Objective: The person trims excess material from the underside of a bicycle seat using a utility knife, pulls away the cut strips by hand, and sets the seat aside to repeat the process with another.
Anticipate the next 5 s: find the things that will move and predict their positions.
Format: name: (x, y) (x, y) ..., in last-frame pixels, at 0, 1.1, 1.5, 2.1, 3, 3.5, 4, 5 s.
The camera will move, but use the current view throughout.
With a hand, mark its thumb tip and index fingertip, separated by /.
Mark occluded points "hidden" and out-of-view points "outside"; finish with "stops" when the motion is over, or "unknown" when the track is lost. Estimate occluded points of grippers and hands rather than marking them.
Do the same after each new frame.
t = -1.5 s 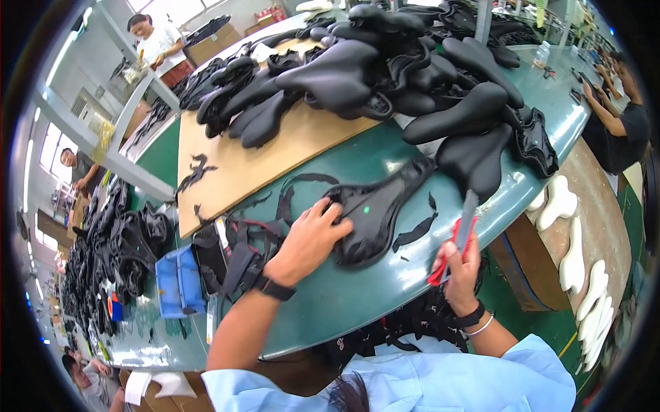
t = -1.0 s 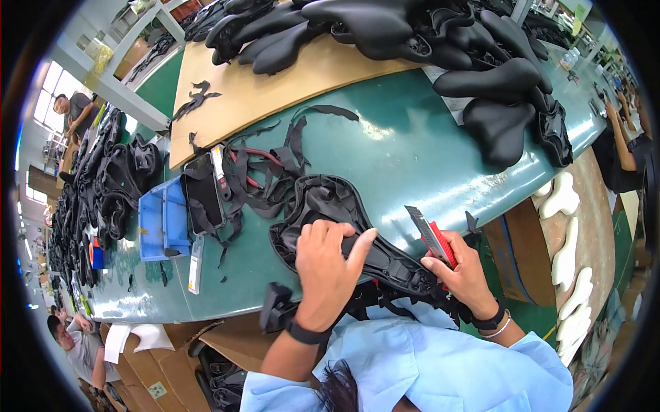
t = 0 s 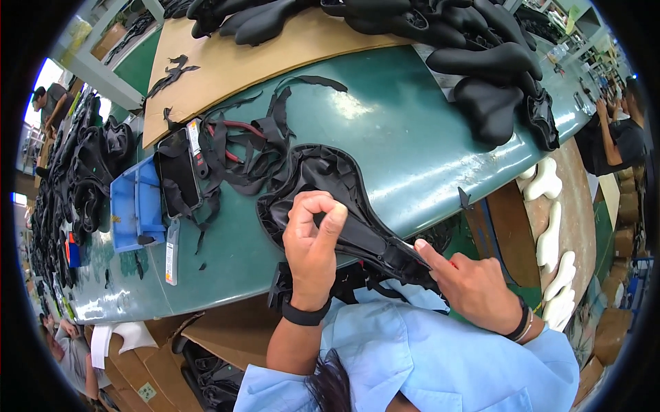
red utility knife: (418, 250) (436, 252) (401, 247) (465, 201) (404, 237) (388, 274) (399, 189) (397, 231)
black bicycle seat: (338, 211) (342, 212) (330, 206) (334, 193) (339, 202) (343, 195) (327, 218) (312, 225)
black trimmed strip: hidden hidden hidden hidden hidden (342, 161) (326, 232) (342, 220)
left hand: (341, 208)/(336, 211) (342, 252)/(343, 240) (346, 232)/(343, 227) (376, 211)/(368, 207) (381, 178)/(374, 182) (321, 140)/(330, 140) (288, 248)/(278, 249) (342, 221)/(341, 219)
right hand: (443, 279)/(421, 241) (446, 270)/(435, 238) (422, 260)/(382, 244) (465, 223)/(468, 172) (405, 238)/(404, 199) (399, 285)/(392, 236) (387, 220)/(404, 163) (422, 249)/(385, 219)

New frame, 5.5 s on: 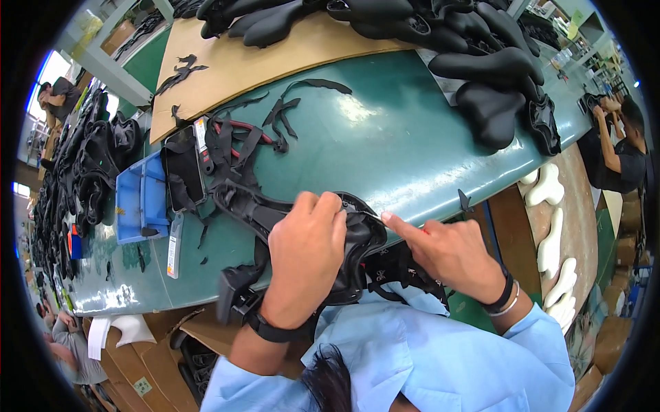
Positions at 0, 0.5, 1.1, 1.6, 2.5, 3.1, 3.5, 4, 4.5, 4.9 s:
red utility knife: (397, 225) (402, 229) (394, 215) (388, 246) (335, 294) (340, 113) (384, 135) (387, 198) (416, 209) (432, 181)
black bicycle seat: (309, 237) (314, 243) (318, 254) (311, 262) (298, 255) (327, 215) (339, 219) (337, 215) (344, 215) (77, 178)
black trimmed strip: (349, 208) (335, 200) (352, 130) stops
left hand: (342, 213)/(333, 217) (322, 197)/(302, 216) (313, 258)/(293, 227) (304, 269)/(286, 248) (291, 257)/(270, 240) (379, 236)/(358, 230) (336, 169)/(329, 175) (314, 153)/(321, 169) (318, 194)/(280, 163) (100, 216)/(118, 207)
right hand: (420, 246)/(389, 210) (420, 245)/(391, 212) (403, 236)/(391, 200) (405, 268)/(383, 231) (349, 316)/(321, 282) (333, 149)/(331, 122) (386, 166)/(377, 123) (405, 218)/(379, 180) (414, 227)/(413, 200) (427, 192)/(420, 175)

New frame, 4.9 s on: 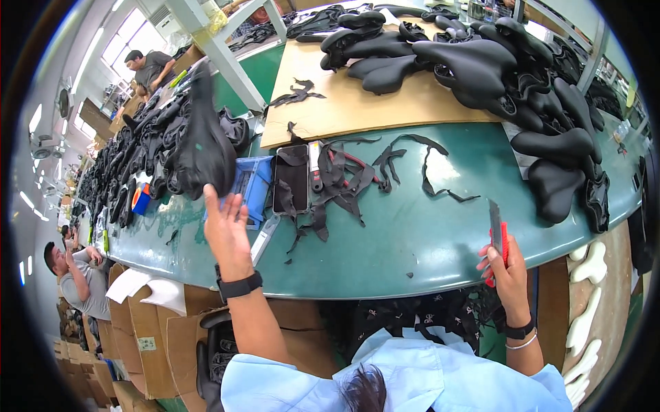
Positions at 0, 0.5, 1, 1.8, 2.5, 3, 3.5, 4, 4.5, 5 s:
red utility knife: (497, 240) (513, 245) (517, 249) (497, 258) (482, 278) (502, 279) (488, 263) (458, 269) (460, 268) (465, 268)
black bicycle seat: (202, 146) hidden hidden (206, 179) stops
black bicycle seat: (559, 146) (559, 146) (560, 139) (414, 225) (426, 221) (424, 225) (421, 236) (421, 240) (409, 247) (396, 263)
black trimmed strip: hidden hidden hidden hidden hidden hidden hidden (448, 230) (416, 248) (419, 252)
left hand: (205, 187)/(220, 187) (502, 178)/(487, 153) (523, 162)/(540, 132) (481, 298)/(485, 284) (434, 246)/(432, 245) (434, 249)/(431, 248) (447, 228)/(440, 226) (452, 217)/(446, 219) (393, 233)/(386, 227) (427, 258)/(414, 256)
right hand: (492, 248)/(489, 234) (510, 243)/(505, 237) (512, 249)/(510, 237) (491, 264)/(490, 255) (488, 293)/(469, 265) (514, 296)/(485, 271) (492, 265)/(498, 234) (464, 283)/(467, 249) (479, 293)/(461, 258) (475, 288)/(452, 260)

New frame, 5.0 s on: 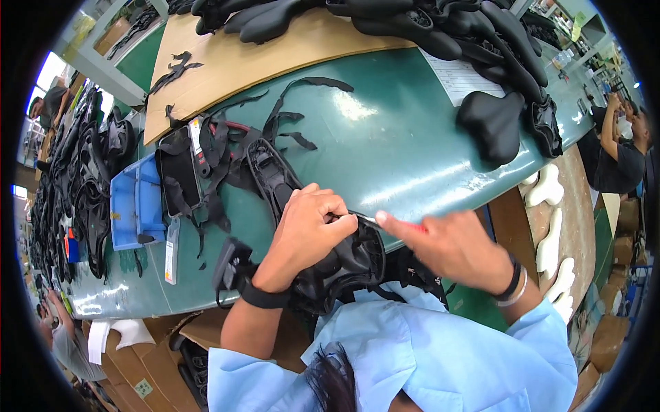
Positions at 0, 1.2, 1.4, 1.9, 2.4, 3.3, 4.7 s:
red utility knife: (402, 226) (393, 245) (404, 232) (409, 235) (394, 230) (407, 285) (359, 186)
black bicycle seat: (315, 237) (317, 227) (316, 224) (306, 255) (308, 256) (328, 275) (312, 230)
black trimmed strip: (340, 215) (302, 99) (355, 104) stops
left hand: (350, 223)/(334, 224) (304, 129)/(293, 112) (332, 207)/(318, 165) (299, 254)/(275, 229) (304, 257)/(276, 233) (327, 283)/(288, 271) (299, 175)/(294, 196)
right hand: (421, 244)/(382, 220) (401, 264)/(399, 222) (412, 248)/(403, 209) (418, 250)/(408, 218) (411, 246)/(391, 215) (413, 305)/(413, 259) (387, 205)/(351, 173)

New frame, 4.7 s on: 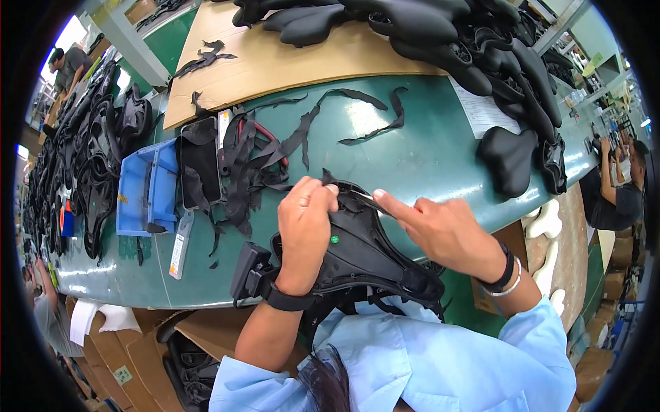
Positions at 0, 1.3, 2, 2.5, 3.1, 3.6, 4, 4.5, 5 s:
red utility knife: (387, 207) (426, 292) (384, 277) (444, 218) (450, 212) (450, 228) (442, 267) (391, 230) (431, 280)
black bicycle seat: (342, 245) (358, 258) (269, 245) (95, 185) stops
black bicycle seat: (415, 16) (415, 16) (415, 16) (415, 16) outside (344, 215) (350, 240) stops
left hand: (331, 189)/(323, 209) (317, 219)/(331, 240) (315, 281)/(298, 265) (385, 98)/(371, 99) (392, 19)/(400, 7) (265, 220)/(268, 212) (376, 230)/(362, 231) (364, 234)/(361, 238) (371, 247)/(361, 246)
right hand: (410, 227)/(382, 193) (438, 310)/(429, 274) (369, 297)/(365, 267) (429, 231)/(430, 215) (437, 218)/(439, 208) (435, 240)/(436, 222) (433, 284)/(434, 261) (410, 249)/(393, 217) (450, 306)/(433, 273)

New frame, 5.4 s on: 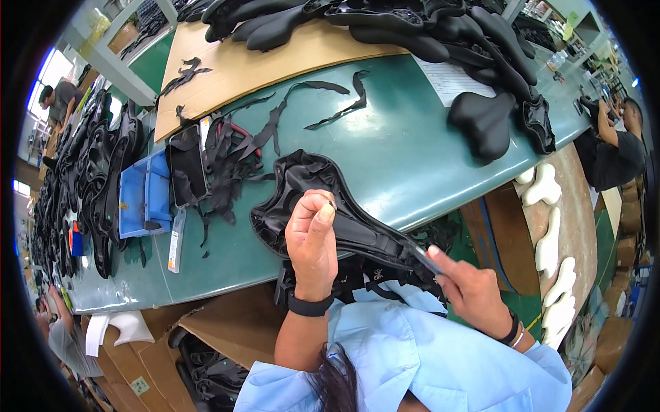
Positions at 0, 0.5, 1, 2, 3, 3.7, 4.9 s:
red utility knife: (433, 264) (435, 251) (423, 235) (399, 236) (400, 230) (386, 218) (407, 263)
black bicycle seat: (328, 214) (331, 214) (330, 209) (320, 204) (330, 203) (334, 204) (315, 248)
left hand: (327, 211)/(327, 210) (323, 208)/(325, 208) (323, 203)/(325, 202) (348, 230)/(338, 226) (372, 187)/(365, 185) (282, 179)/(281, 171) (291, 221)/(274, 205)
right hand: (442, 280)/(430, 249) (441, 271)/(432, 234) (433, 254)/(426, 219) (421, 246)/(375, 237) (405, 230)/(398, 198) (375, 234)/(384, 212) (416, 283)/(402, 243)

